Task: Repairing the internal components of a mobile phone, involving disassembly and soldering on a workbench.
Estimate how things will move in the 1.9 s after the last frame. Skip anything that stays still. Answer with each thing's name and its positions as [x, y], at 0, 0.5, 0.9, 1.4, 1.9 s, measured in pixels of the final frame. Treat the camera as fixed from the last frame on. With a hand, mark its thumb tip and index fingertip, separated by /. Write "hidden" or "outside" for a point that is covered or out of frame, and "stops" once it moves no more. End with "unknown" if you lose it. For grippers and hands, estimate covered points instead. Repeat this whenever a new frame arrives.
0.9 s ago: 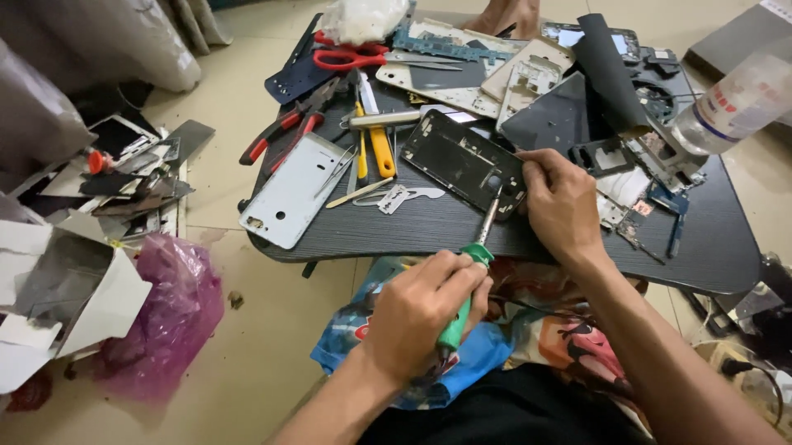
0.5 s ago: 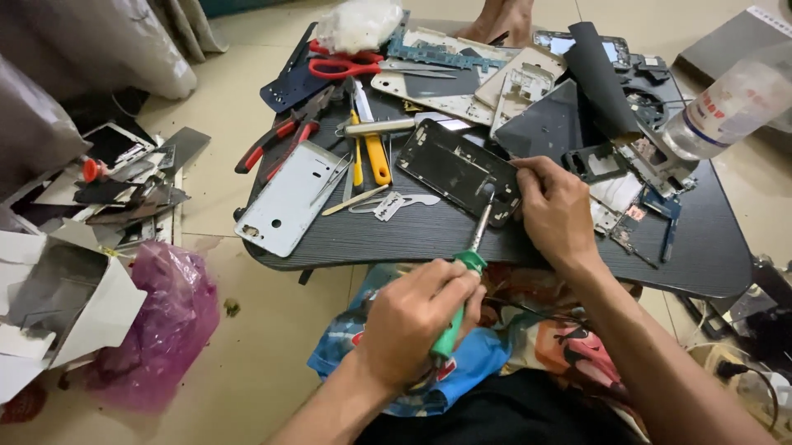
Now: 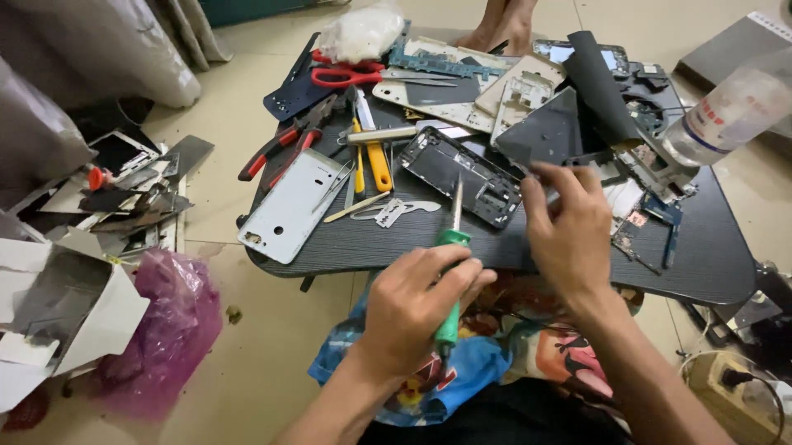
green-handled soldering iron: [453, 247] [518, 186] [702, 178] stops
left hand: [486, 275]/[478, 265] [534, 227]/[550, 191] [498, 242]/[523, 214] [474, 238]/[483, 217] [473, 242]/[485, 229]
right hand: [529, 185]/[533, 168] [534, 251]/[511, 235] [732, 235]/[734, 218] [743, 230]/[751, 210] [719, 215]/[765, 192]

